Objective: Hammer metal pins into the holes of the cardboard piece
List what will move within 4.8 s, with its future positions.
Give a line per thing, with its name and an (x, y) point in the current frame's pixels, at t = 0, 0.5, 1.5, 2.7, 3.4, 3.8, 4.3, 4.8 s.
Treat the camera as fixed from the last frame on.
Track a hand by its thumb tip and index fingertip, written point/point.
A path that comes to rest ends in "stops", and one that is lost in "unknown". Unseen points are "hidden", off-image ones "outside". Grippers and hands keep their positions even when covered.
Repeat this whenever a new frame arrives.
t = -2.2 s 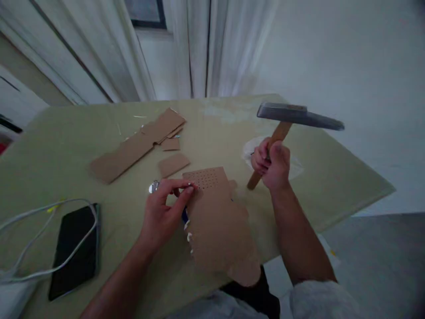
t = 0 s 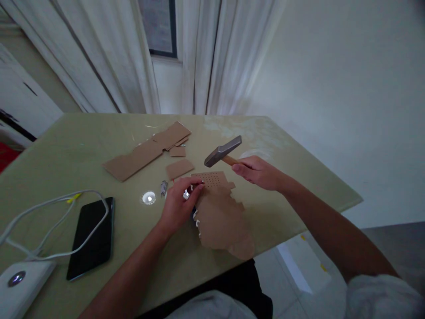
hammer with wooden handle: (227, 159) (216, 170) (214, 172) (216, 169) (214, 174) (214, 174) (212, 177) (212, 179)
left hand: (200, 185)/(202, 184) (200, 185)/(204, 184) (200, 186)/(204, 185) (200, 187)/(204, 186) (204, 192)/(204, 182) stops
right hand: (229, 166)/(246, 176) (220, 178)/(242, 186) (217, 179)/(242, 188) (218, 176)/(241, 186) (217, 182)/(241, 190) (217, 182)/(238, 191) (216, 183)/(237, 193) (217, 187)/(235, 197)

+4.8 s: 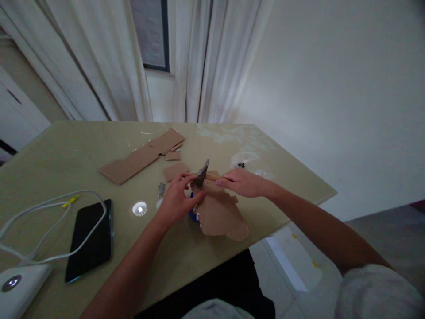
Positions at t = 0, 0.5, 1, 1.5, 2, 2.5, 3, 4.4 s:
hammer with wooden handle: (208, 176) (207, 177) (244, 140) (258, 144) (269, 145) (267, 148) stops
small metal pin: hidden hidden hidden hidden hidden hidden (168, 183) (188, 165)
left hand: (203, 190)/(200, 179) (202, 191)/(199, 179) (194, 182)/(190, 171) (168, 184)/(161, 184) (165, 186)/(161, 187) (165, 185)/(164, 186) (167, 184)/(165, 188) (190, 167)/(185, 164)
right hand: (213, 182)/(229, 191) (212, 181)/(227, 191) (243, 145)/(240, 159) (255, 150)/(248, 162) (266, 149)/(255, 162) (263, 152)/(254, 164) stops

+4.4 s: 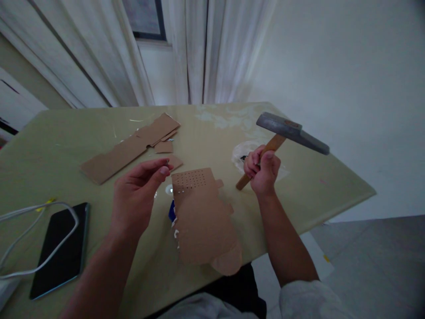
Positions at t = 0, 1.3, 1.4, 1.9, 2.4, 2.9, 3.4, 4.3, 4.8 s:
hammer with wooden handle: (277, 141) (276, 142) (276, 143) (276, 142) (276, 142) (276, 142) (277, 142) (208, 166) (198, 166)
small metal pin: (169, 166) (185, 181) (186, 181) (188, 182) stops
left hand: (169, 169)/(166, 163) (183, 182)/(182, 181) (183, 182)/(183, 181) (184, 184)/(187, 181) (185, 184)/(188, 182) (185, 185)/(188, 183) stops
right hand: (270, 151)/(257, 165) (268, 151)/(256, 167) (267, 151)/(256, 167) (268, 151)/(256, 166) (268, 151)/(256, 165) (268, 151)/(256, 166) (270, 150)/(258, 165) (211, 179)/(234, 185) (200, 177)/(231, 180)

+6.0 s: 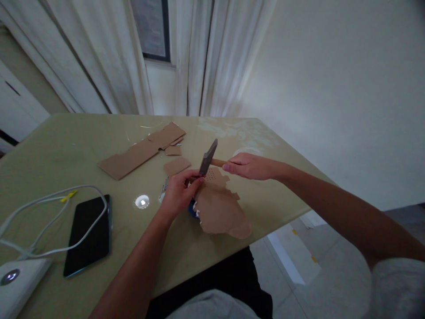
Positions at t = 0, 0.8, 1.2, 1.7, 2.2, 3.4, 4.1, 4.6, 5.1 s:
hammer with wooden handle: (214, 162) (217, 161) (216, 162) (218, 157) (217, 159) (215, 167) (214, 169) (233, 147) (263, 141)
left hand: (203, 179)/(205, 177) (202, 178)/(205, 177) (202, 178)/(205, 178) (203, 179)/(205, 179) (204, 180)/(206, 180) (207, 186)/(203, 177) (207, 187)/(204, 177) (206, 182)/(201, 168) (160, 184)/(157, 190)
right hand: (221, 168)/(239, 173) (222, 167)/(240, 175) (221, 167)/(240, 173) (221, 164)/(240, 171) (222, 165)/(240, 173) (218, 173)/(236, 181) (216, 174)/(233, 182) (233, 152)/(239, 166) (261, 145)/(253, 160)

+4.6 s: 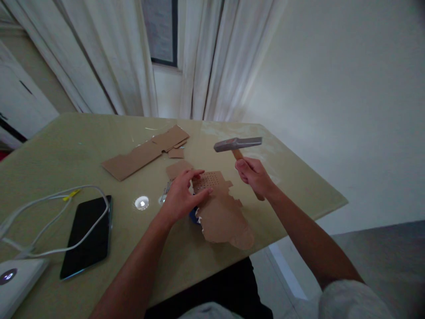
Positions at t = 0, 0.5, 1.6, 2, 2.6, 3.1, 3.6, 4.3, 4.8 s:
hammer with wooden handle: (237, 153) (268, 148) (287, 156) (287, 156) (287, 157) (287, 157) (286, 158) (231, 168) (226, 163)
small metal pin: hidden hidden hidden (165, 186) (204, 180) (208, 182) stops
left hand: (208, 187)/(203, 172) (162, 186)/(159, 192) (162, 185)/(159, 193) (163, 185)/(158, 189) (202, 179)/(201, 179) (206, 183)/(207, 182) (207, 183)/(208, 184) stops
right hand: (237, 158)/(242, 172) (266, 152)/(256, 166) (283, 159)/(270, 172) (285, 160)/(270, 172) (282, 162)/(269, 174) (282, 163)/(269, 175) (282, 163)/(269, 174) (236, 174)/(249, 187) (229, 170)/(249, 182)

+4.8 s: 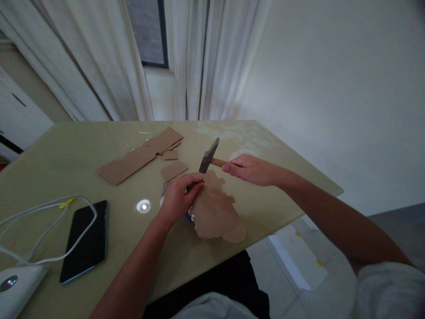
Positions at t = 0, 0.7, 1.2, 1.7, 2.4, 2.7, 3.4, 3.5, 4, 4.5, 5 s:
hammer with wooden handle: (215, 161) (214, 162) (212, 169) (214, 167) (215, 165) (216, 164) (212, 175) (213, 173) (215, 172) (212, 177) (244, 142)
left hand: (201, 183)/(203, 182) (201, 183)/(205, 183) (201, 184)/(204, 183) (200, 184)/(205, 183) (200, 184)/(204, 183) (201, 185)/(205, 183) (204, 190)/(203, 182) (205, 190)/(203, 182) (205, 190)/(203, 180) (205, 190)/(202, 180) (200, 183)/(197, 176)
right hand: (217, 168)/(239, 178) (216, 169)/(237, 179) (215, 173)/(236, 183) (216, 173)/(235, 183) (217, 170)/(238, 181) (218, 170)/(238, 180) (216, 178)/(236, 187) (215, 178)/(235, 187) (215, 177)/(236, 187) (215, 181)/(233, 190) (242, 147)/(243, 163)

